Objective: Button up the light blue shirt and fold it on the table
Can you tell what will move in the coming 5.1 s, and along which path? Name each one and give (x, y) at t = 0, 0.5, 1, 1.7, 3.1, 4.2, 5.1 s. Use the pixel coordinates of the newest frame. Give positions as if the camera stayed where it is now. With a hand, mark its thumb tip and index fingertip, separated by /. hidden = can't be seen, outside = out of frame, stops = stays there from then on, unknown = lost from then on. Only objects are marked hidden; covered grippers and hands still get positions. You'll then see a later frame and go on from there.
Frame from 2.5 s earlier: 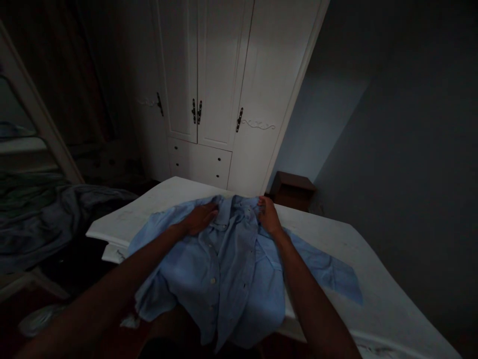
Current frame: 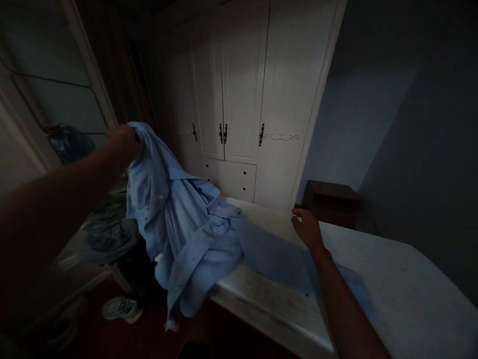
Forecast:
light blue shirt: hidden hidden hidden (229, 225) (197, 213) stops
right hand: (294, 217)/(290, 211) (280, 226)/(275, 221) (253, 248)/(250, 234) (257, 242)/(256, 242) (268, 220)/(275, 233) (366, 298)/(383, 342) (365, 299)/(374, 336)

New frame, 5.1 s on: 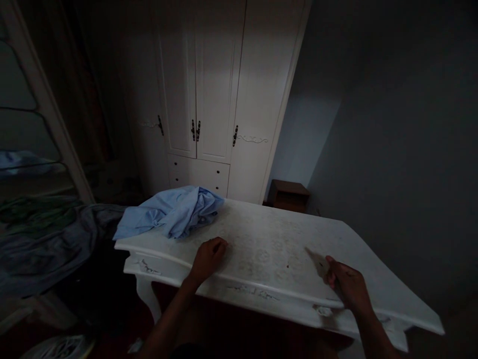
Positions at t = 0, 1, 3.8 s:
left hand: (224, 244)/(227, 249) (226, 248)/(230, 251) (209, 170)/(203, 163)
right hand: (327, 257)/(333, 281) (329, 264)/(333, 283) (323, 201)/(324, 191)

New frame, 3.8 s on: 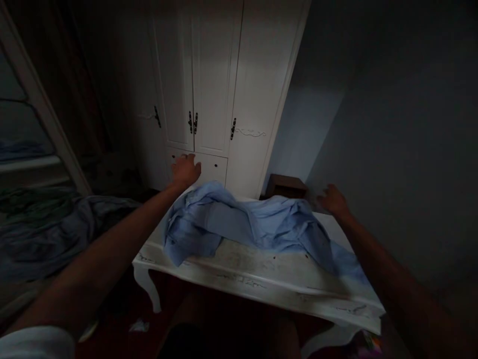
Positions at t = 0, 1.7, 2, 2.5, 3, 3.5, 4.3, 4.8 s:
light blue shirt: (250, 224) (241, 270) (251, 242) (247, 256) (245, 254) (250, 251) (241, 256) (242, 251)
left hand: (200, 164)/(194, 158) (189, 219)/(186, 223) (209, 153)/(209, 161) (228, 191)/(224, 188) (212, 235)/(202, 215) (211, 216)/(211, 216) (250, 221)/(243, 216) (235, 207)/(231, 213)
right hand: (312, 196)/(315, 187) (293, 240)/(295, 244) (318, 168)/(321, 170) (286, 210)/(287, 201) (317, 249)/(316, 238) (297, 220)/(296, 214) (274, 237)/(274, 231) (314, 191)/(314, 191)

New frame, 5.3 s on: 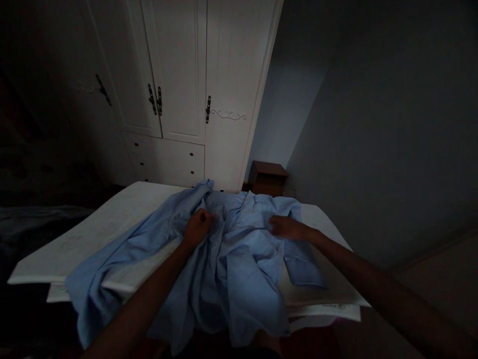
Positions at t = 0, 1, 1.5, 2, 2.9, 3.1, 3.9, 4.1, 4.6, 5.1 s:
light blue shirt: (224, 259) (215, 257) (201, 255) (207, 256) (211, 266) (209, 268) (213, 272) (214, 268) (216, 268) (211, 284)
left hand: (215, 214)/(208, 221) (147, 195)/(134, 201) (157, 192)/(154, 190) (156, 252)/(132, 254) (151, 303)/(143, 322) (157, 335)/(155, 326) unknown
right hand: (274, 230)/(271, 225) (302, 214)/(303, 217) unknown

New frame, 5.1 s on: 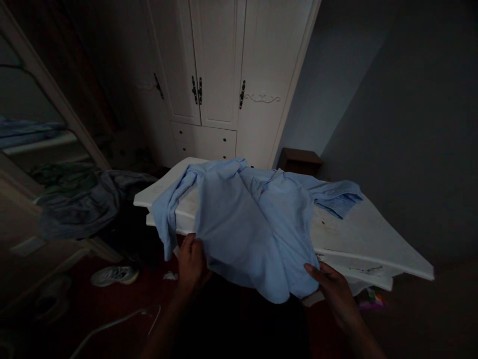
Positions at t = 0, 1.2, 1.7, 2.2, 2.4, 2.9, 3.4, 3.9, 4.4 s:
left hand: (198, 239)/(200, 245) (183, 249)/(186, 244) (205, 185)/(206, 187) (238, 214)/(237, 197) (234, 216)/(236, 200) (229, 172)/(227, 166) (227, 161)/(227, 163) (243, 168)/(250, 158) (242, 156)/(242, 157)

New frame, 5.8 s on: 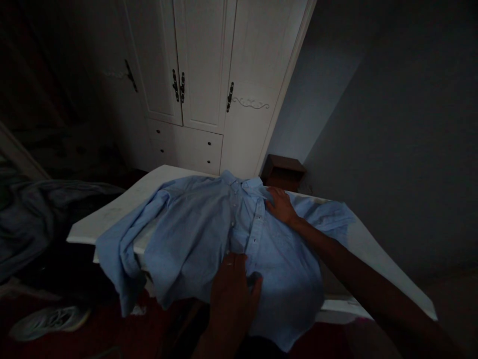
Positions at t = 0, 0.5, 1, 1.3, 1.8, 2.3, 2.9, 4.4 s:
left hand: (254, 276)/(247, 259) (237, 285)/(239, 273) (249, 294)/(244, 273) (242, 291)/(245, 270) (243, 301)/(242, 285) (239, 324)/(232, 342) (225, 310)/(221, 300) (216, 344)/(224, 327)
right hand: (268, 201)/(266, 190) (280, 205)/(279, 204) (278, 202)/(278, 208) (267, 202)/(269, 193) (249, 201)/(258, 197) (256, 200)/(260, 194) (249, 221)/(247, 206) (246, 343)/(244, 346)

